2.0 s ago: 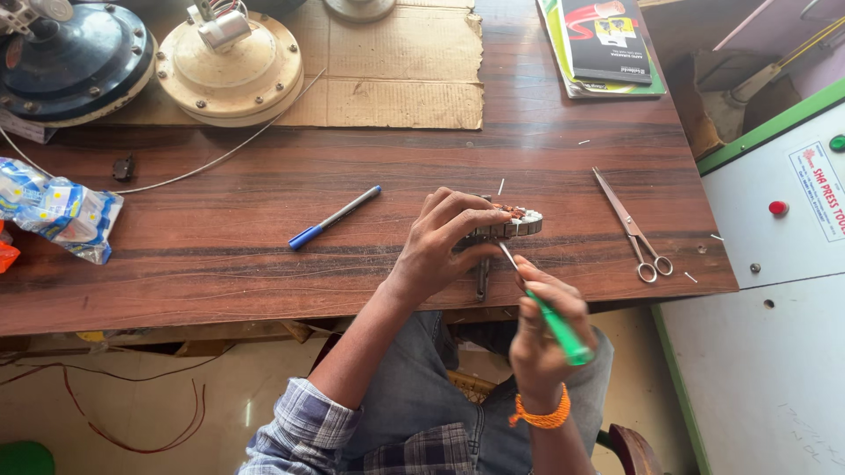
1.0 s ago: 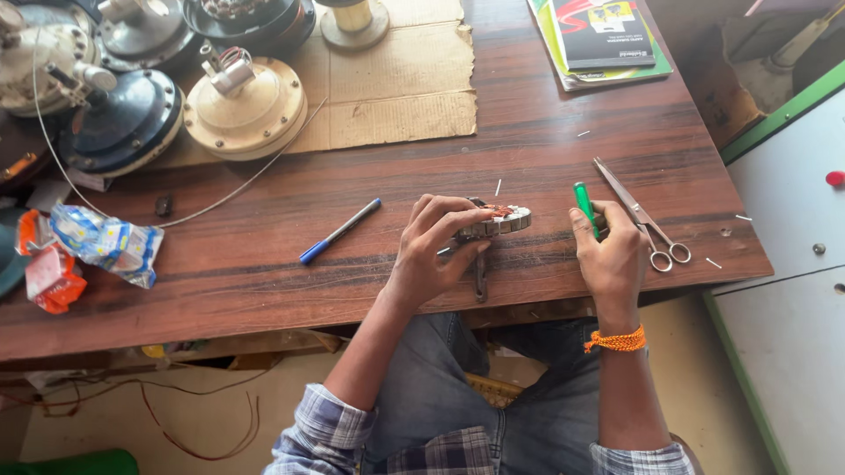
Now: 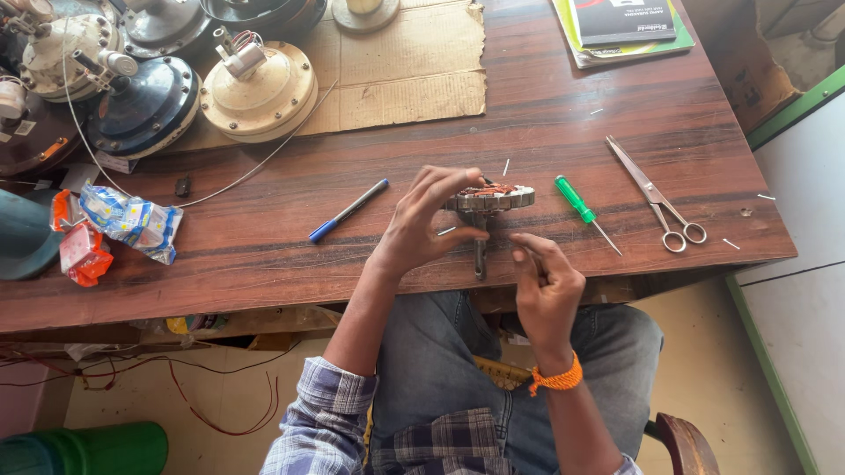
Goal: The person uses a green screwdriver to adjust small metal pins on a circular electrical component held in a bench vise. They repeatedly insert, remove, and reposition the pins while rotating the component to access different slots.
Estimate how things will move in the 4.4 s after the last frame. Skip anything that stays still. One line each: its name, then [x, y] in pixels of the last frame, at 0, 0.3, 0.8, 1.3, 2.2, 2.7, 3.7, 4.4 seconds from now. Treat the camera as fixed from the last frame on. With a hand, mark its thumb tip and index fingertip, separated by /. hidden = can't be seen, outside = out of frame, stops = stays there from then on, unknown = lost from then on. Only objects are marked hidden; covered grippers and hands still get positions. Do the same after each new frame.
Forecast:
circular stator with copper windings: [490, 198] [490, 198] [472, 199] [479, 199] [480, 204] [474, 202] stops
left hand: [485, 236]/[478, 173] [482, 242]/[493, 238] [486, 237]/[479, 235] [478, 228]/[478, 232] [485, 227]/[485, 155] [481, 243]/[487, 232] [484, 234]/[488, 233] [483, 223]/[486, 219]
right hand: [516, 249]/[515, 236] [514, 257]/[510, 240] [496, 205]/[499, 197] [495, 154]/[500, 150] [496, 228]/[493, 220] [515, 273]/[515, 267] [481, 174]/[484, 168] [487, 179]/[486, 171]

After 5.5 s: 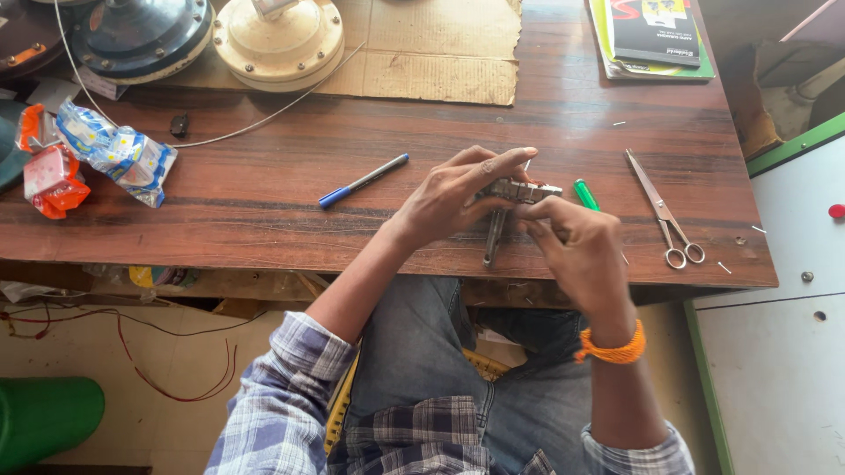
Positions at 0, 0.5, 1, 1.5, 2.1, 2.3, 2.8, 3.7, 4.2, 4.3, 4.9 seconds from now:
circular stator with copper windings: [515, 191] [507, 186] [498, 182] [508, 185] [510, 190] [510, 189] [497, 183] [514, 189] [512, 189] [509, 186] [499, 185]
left hand: [508, 212]/[527, 146] [498, 220]/[505, 212] [492, 199]/[488, 210] [509, 206]/[529, 141] [501, 207]/[529, 168] [493, 222]/[507, 213] [496, 201]/[492, 208] [517, 208]/[519, 132] [496, 226]/[513, 218] [497, 226]/[507, 212] [500, 204]/[501, 204]
right hand: [524, 221]/[524, 210] [515, 261]/[514, 252] [509, 156]/[508, 150] [557, 165]/[560, 165] [508, 226]/[507, 220] [507, 260]/[509, 254] [517, 154]/[519, 149] [536, 212]/[539, 208] [517, 256]/[521, 253] [531, 265]/[531, 256] [520, 154]/[519, 150]

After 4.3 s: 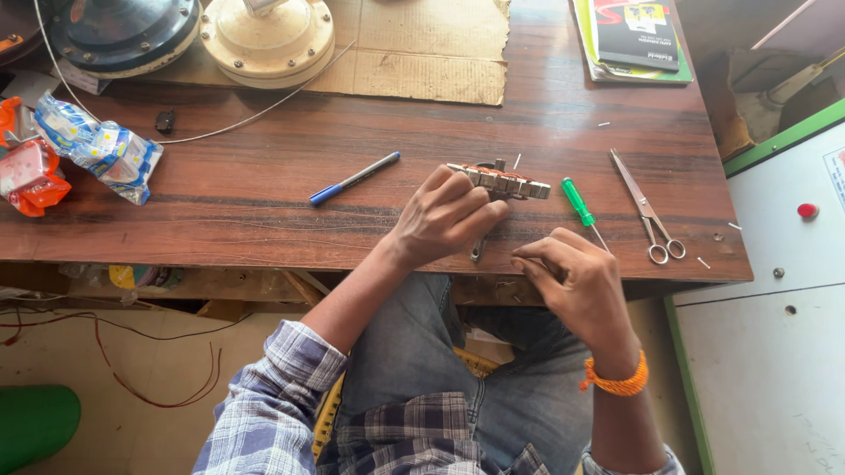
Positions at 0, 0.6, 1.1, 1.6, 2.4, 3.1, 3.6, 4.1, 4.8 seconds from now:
left hand: [489, 221]/[499, 207] [492, 199]/[493, 199] [506, 208]/[521, 128] [493, 204]/[525, 187] [494, 196]/[492, 208] [503, 203]/[525, 131] [493, 219]/[503, 213] [493, 200]/[490, 210] [504, 208]/[517, 130]
right hand: [523, 258]/[522, 250] [511, 150]/[510, 147] [549, 182]/[551, 180] [513, 221]/[507, 218] [508, 154]/[510, 150] [532, 204]/[535, 202] [503, 255]/[507, 252] [516, 160]/[515, 156] [549, 168]/[553, 169]

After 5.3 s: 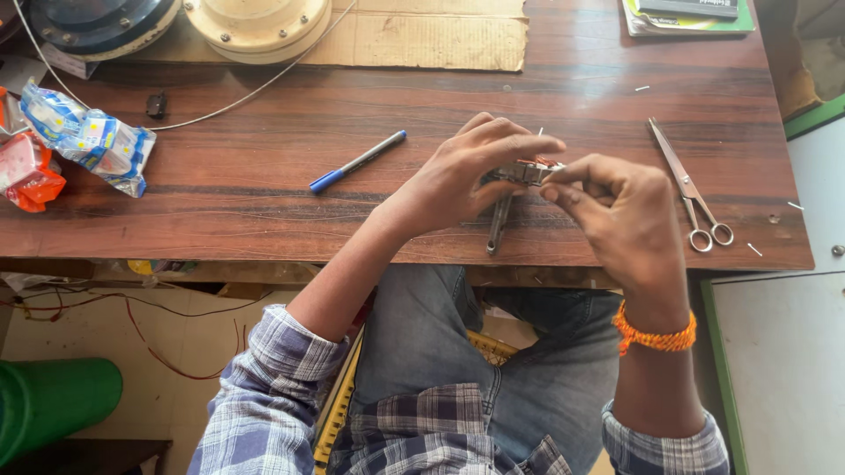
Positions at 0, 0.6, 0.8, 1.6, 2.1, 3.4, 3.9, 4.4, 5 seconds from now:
left hand: [519, 195]/[558, 141] [507, 210]/[534, 195] [503, 205]/[507, 200] [521, 206]/[530, 158] [518, 193]/[540, 112] [502, 194]/[494, 209] [531, 205]/[537, 136] [519, 196]/[537, 118] [504, 213]/[517, 205]
right hand: [550, 191]/[550, 179] [519, 240]/[517, 235] [547, 249]/[548, 240] [562, 134]/[562, 134] [542, 191]/[548, 186] [533, 150]/[537, 147] [564, 142]/[568, 138] [548, 205]/[548, 198] [521, 258]/[525, 249]

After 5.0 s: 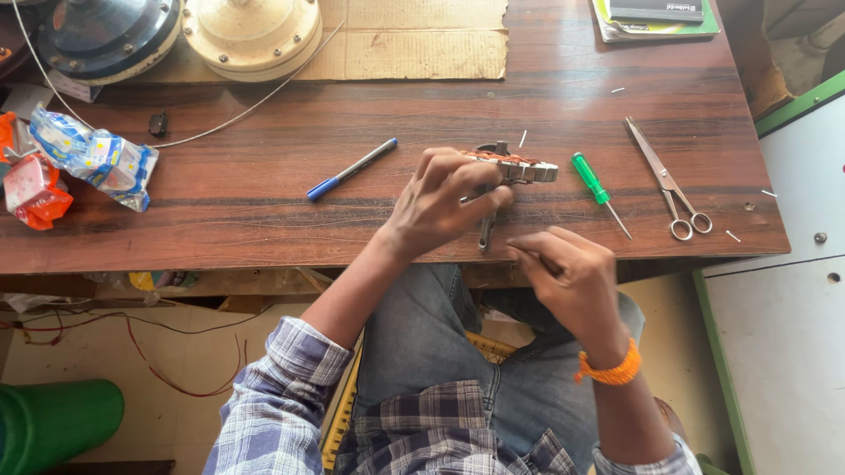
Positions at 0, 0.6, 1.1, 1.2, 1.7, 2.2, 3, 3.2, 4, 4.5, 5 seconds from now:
left hand: [495, 205]/[506, 197] [493, 186]/[491, 200] [509, 191]/[527, 112] [510, 194]/[519, 110] [510, 192]/[523, 113] [497, 182]/[543, 161] [494, 190]/[495, 198] [492, 190]/[493, 202] [507, 193]/[529, 117] [508, 213]/[503, 204] [488, 190]/[479, 193]
right hand: [513, 247]/[516, 238] [515, 131]/[521, 126] [564, 148]/[568, 146] [562, 167]/[566, 161] [549, 172]/[552, 168] [510, 196]/[508, 191] [513, 139]/[516, 135] [520, 129]/[525, 124] [525, 209]/[526, 204] [536, 238]/[539, 234] [515, 137]/[521, 133]

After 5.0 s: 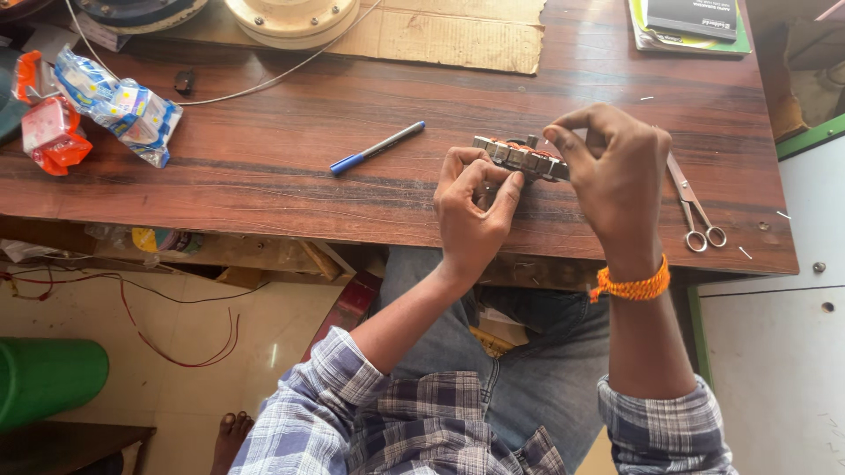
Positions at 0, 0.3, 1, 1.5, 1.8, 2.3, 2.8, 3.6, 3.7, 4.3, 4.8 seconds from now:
circular stator with copper windings: [524, 158] [524, 158] [539, 166] [533, 164] [533, 164] [521, 158] [525, 158] [536, 164] [535, 162] [516, 158] [530, 166]
left hand: [518, 177]/[508, 180] [517, 175]/[507, 177] [535, 188]/[568, 111] [531, 185]/[570, 144] [525, 183]/[567, 152] [518, 185]/[510, 187] [515, 175]/[509, 182] [534, 183]/[559, 132] [525, 193]/[554, 171] [521, 177]/[518, 184] [532, 186]/[516, 148]
right hand: [551, 126]/[558, 123] [546, 128]/[553, 119] [592, 143]/[598, 137] [561, 191]/[567, 181] [522, 211]/[528, 203] [551, 182]/[563, 176] [560, 133]/[561, 132] [530, 197]/[534, 187] [521, 209]/[525, 201] [542, 151]/[547, 147] [567, 142]/[571, 138]

